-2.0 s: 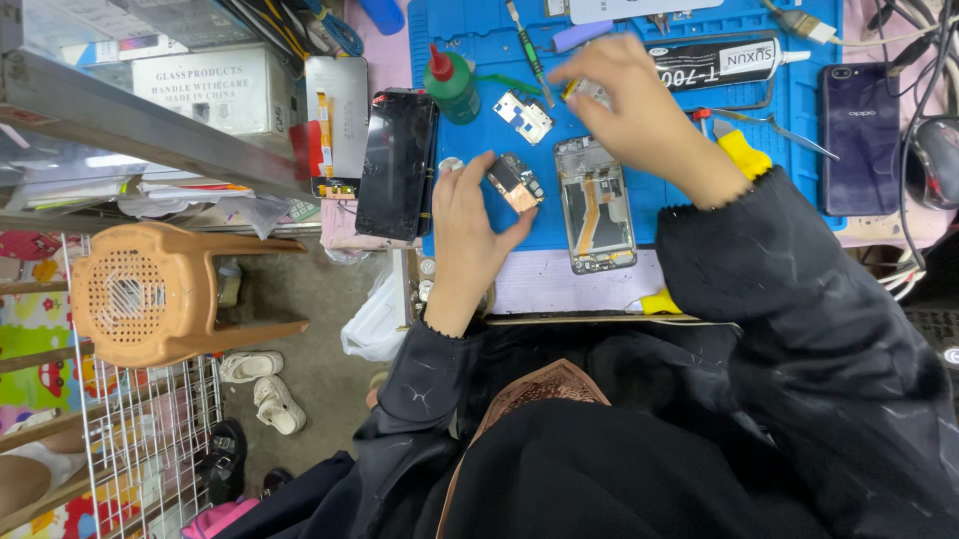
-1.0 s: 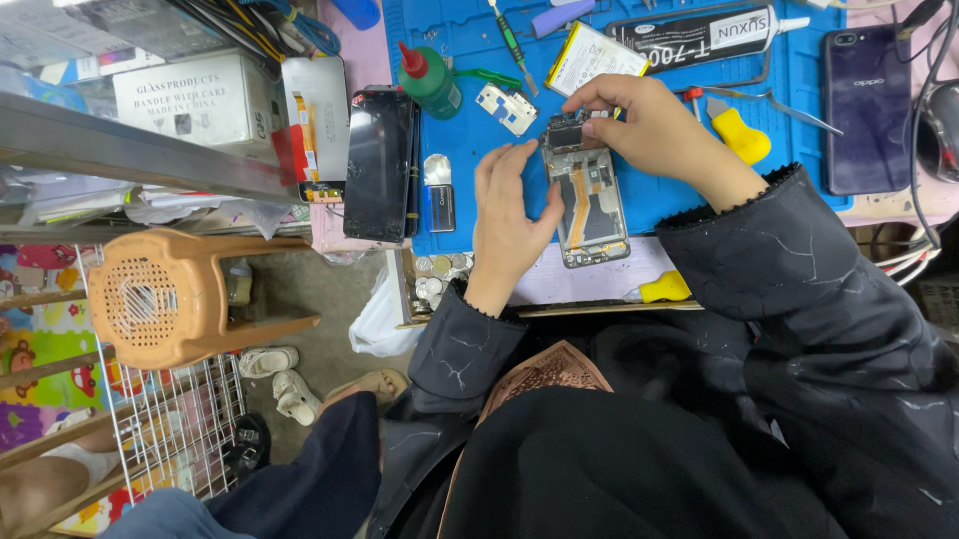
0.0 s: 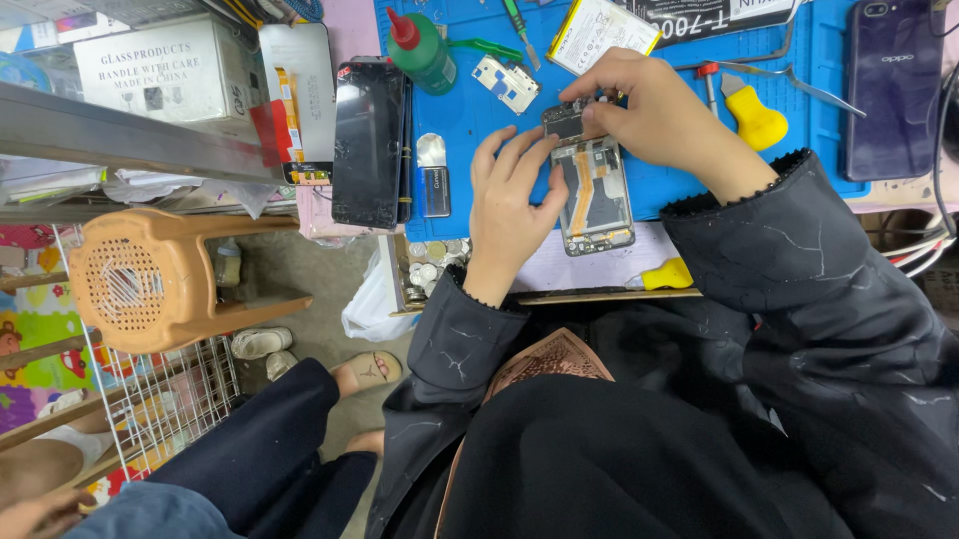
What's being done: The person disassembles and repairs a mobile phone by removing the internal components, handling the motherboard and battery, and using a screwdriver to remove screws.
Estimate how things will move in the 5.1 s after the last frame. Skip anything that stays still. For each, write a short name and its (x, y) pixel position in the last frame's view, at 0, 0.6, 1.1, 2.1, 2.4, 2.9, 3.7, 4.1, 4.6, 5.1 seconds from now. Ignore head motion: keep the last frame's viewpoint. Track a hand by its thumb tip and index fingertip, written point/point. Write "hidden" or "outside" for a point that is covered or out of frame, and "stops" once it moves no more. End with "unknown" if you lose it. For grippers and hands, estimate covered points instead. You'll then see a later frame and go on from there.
phone motherboard with copper patch: (574, 123) (574, 122) (572, 122) (614, 55) (566, 87) (583, 104) (571, 131) stops
left hand: (555, 172)/(551, 139) (556, 173)/(557, 142) (553, 173)/(555, 143) (534, 147)/(531, 118) (566, 134)/(563, 92) (541, 132)/(534, 97) (550, 174)/(528, 129) (553, 172)/(545, 138) (552, 171)/(553, 149) (549, 170)/(553, 148)
right hand: (585, 115)/(568, 98) (586, 114)/(568, 99) (587, 125)/(580, 78) (635, 70)/(646, 22) (582, 155)/(574, 77) (608, 96)/(599, 80) (593, 116)/(582, 97) (591, 117)/(584, 99) (592, 118)/(584, 102) (588, 127)/(585, 96)

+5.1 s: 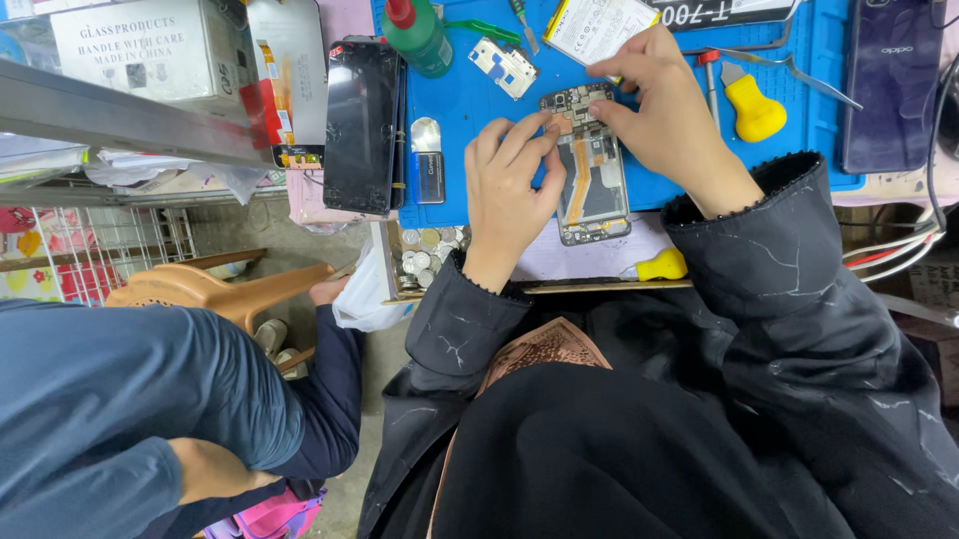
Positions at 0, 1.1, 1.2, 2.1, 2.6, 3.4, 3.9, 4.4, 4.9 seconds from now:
phone motherboard with copper patch: (578, 112) (596, 100) (599, 97) (591, 93) (595, 103) (597, 117) (597, 123) (600, 134) (596, 140)
open phone frame with orange flex cable: (587, 166) (599, 154) (600, 152) (595, 156) (598, 158) (599, 168) (595, 175) (598, 187) (595, 191)
left hand: (551, 153)/(556, 131) (564, 121)/(550, 105) (562, 123)/(544, 84) (568, 125)/(563, 87) (567, 129)/(565, 98) (562, 143)/(558, 127) (566, 147)/(563, 130) (564, 142)/(566, 135) (560, 141)/(566, 134)
right hand: (592, 111)/(591, 78) (625, 106)/(641, 72) (633, 106)/(645, 69) (616, 116)/(626, 57) (621, 122)/(631, 61) (626, 119)/(619, 99) (585, 129)/(593, 91) (580, 136)/(591, 116) (607, 134)/(597, 116)

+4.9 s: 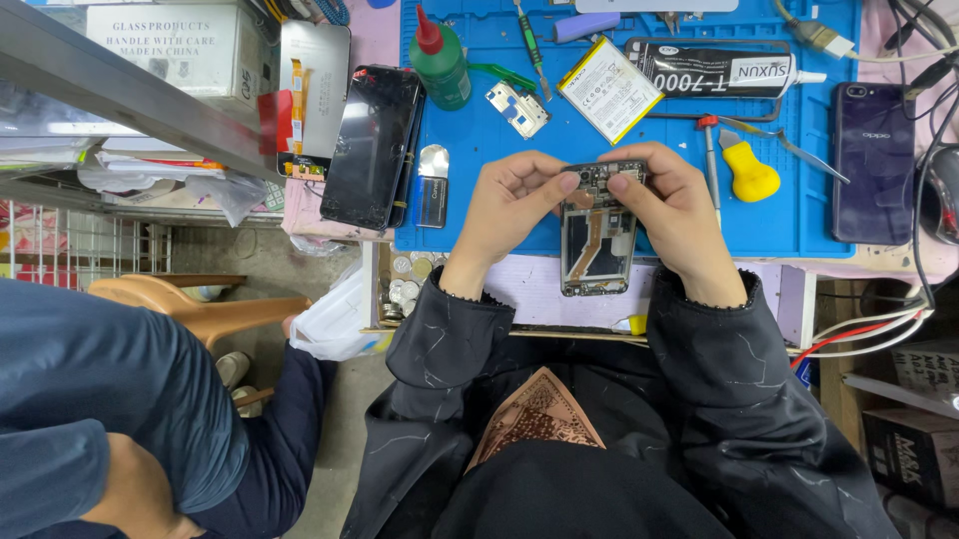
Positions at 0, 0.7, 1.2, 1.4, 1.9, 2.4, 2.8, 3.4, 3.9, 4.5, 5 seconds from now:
left hand: (569, 181)/(574, 176) (574, 201)/(582, 166) (584, 209)/(590, 157) (582, 201)/(585, 157) (580, 196)/(578, 154) (574, 178)/(584, 160) (584, 194)/(588, 142) stops
right hand: (614, 179)/(605, 162) (619, 208)/(629, 157) (624, 197)/(635, 151) (623, 196)/(636, 139) (644, 187)/(643, 165) (632, 195)/(636, 140) (632, 191)/(638, 147) (632, 205)/(633, 150) (635, 206)/(632, 147) (639, 201)/(636, 145) (636, 197)/(627, 150)

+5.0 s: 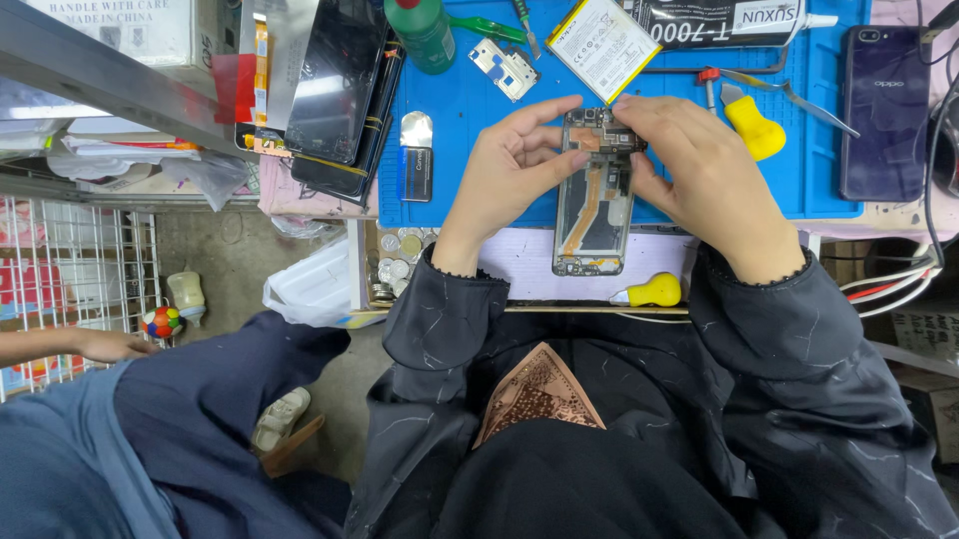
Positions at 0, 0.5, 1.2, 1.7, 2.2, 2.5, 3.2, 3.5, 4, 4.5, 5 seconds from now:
phone motherboard with copper patch: (604, 133) (606, 136) (603, 135) (600, 135) (597, 135) (593, 136) (594, 137) (594, 138) (595, 133) (586, 136) (583, 130)
left hand: (583, 161)/(581, 99) (584, 170)/(580, 97) (582, 168)/(580, 99) (575, 151)/(581, 100) (574, 153)/(583, 104) (571, 145)/(580, 105) (571, 145)/(582, 104) (571, 148)/(580, 106) (564, 140)/(570, 96) (572, 146)/(582, 125) (568, 144)/(575, 123)
right hand: (634, 160)/(623, 109) (643, 162)/(638, 118) (630, 169)/(627, 125) (629, 168)/(622, 123) (630, 171)/(629, 135) (637, 173)/(623, 141) (639, 176)/(624, 147) (635, 181)/(619, 153) (637, 153)/(644, 88) (623, 150)/(619, 131) (600, 162)/(602, 122)

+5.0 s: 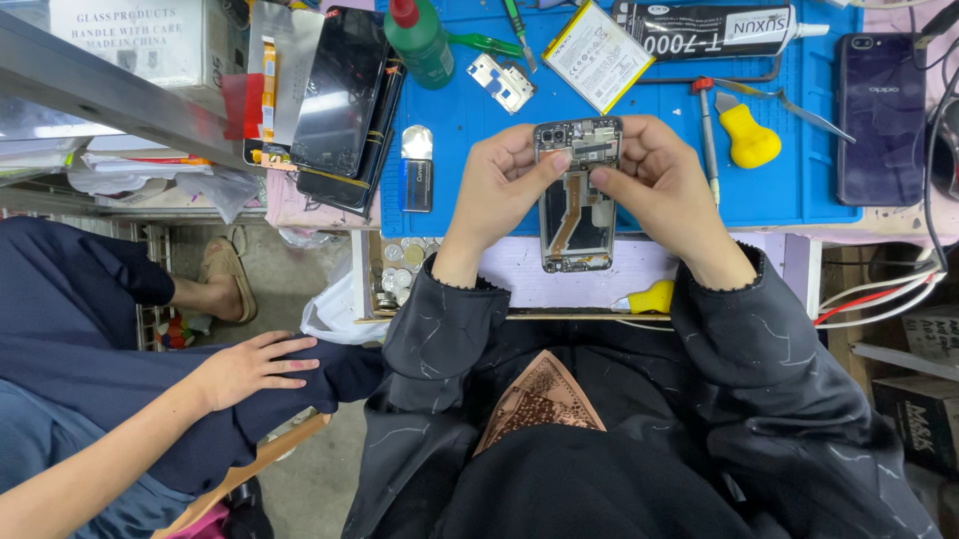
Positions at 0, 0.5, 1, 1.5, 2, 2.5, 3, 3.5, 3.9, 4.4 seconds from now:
phone motherboard with copper patch: (578, 144) (577, 143) (577, 145) (578, 146) (577, 145) (576, 148) (577, 148) (562, 138) (546, 133) (547, 139)
open phone frame with orange flex cable: (577, 196) (576, 196) (576, 198) (575, 199) (577, 197) (576, 199) (576, 200) (571, 193) (559, 192) (554, 198)
precision screwdriver with red cap: (709, 141) (709, 141) (709, 141) (709, 141) (709, 141) (709, 141) (709, 141) (709, 141) (683, 149) (732, 86)
left hand: (564, 158)/(570, 137) (563, 160)/(569, 139) (563, 161)/(569, 140) (563, 162)/(571, 142) (565, 162)/(571, 143) (562, 165)/(568, 145) (563, 165)/(570, 143) (552, 149)/(550, 138) (540, 144)/(543, 114) (553, 150)/(549, 119)
right hand: (595, 175)/(596, 136) (592, 165)/(592, 136) (592, 168)/(591, 138) (593, 174)/(594, 136) (587, 172)/(591, 134) (575, 174)/(586, 135) (570, 172)/(586, 140) (585, 170)/(616, 106) (691, 172)/(703, 136) (740, 130)/(845, 21)

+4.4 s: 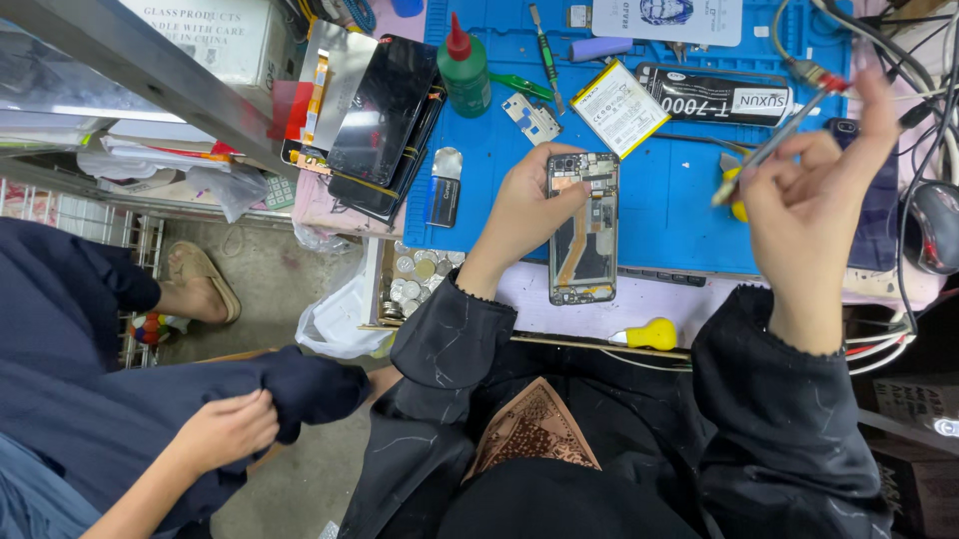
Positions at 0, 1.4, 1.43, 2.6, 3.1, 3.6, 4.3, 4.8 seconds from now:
phone motherboard with copper patch: (583, 175) (508, 118) (509, 117) hidden hidden hidden hidden hidden
open phone frame with orange flex cable: (583, 229) (523, 178) (524, 178) (569, 208) (569, 207) (568, 207) (576, 218) (577, 222)
precision screwdriver with red cap: (779, 138) (564, 112) (567, 111) (635, 125) (636, 129) (657, 138) (652, 134) (640, 125)
silver motherboard cover plate with blue patch: (530, 120) (546, 121) (548, 120) (576, 161) (574, 161) (571, 163) (584, 179) (590, 183)
left hand: (588, 186)/(586, 159) (498, 133)/(511, 110) (500, 131)/(513, 109) (572, 186)/(562, 139) (568, 165)/(562, 140) (563, 167)/(556, 141) (570, 168)/(584, 150) (575, 173)/(592, 159)
right hand: (756, 186)/(851, 108) (547, 140)/(576, 110) (550, 139)/(579, 109) (611, 146)/(618, 146) (606, 146)/(608, 130) (606, 156)/(612, 148) (604, 166)/(613, 155) (599, 159)/(597, 140)

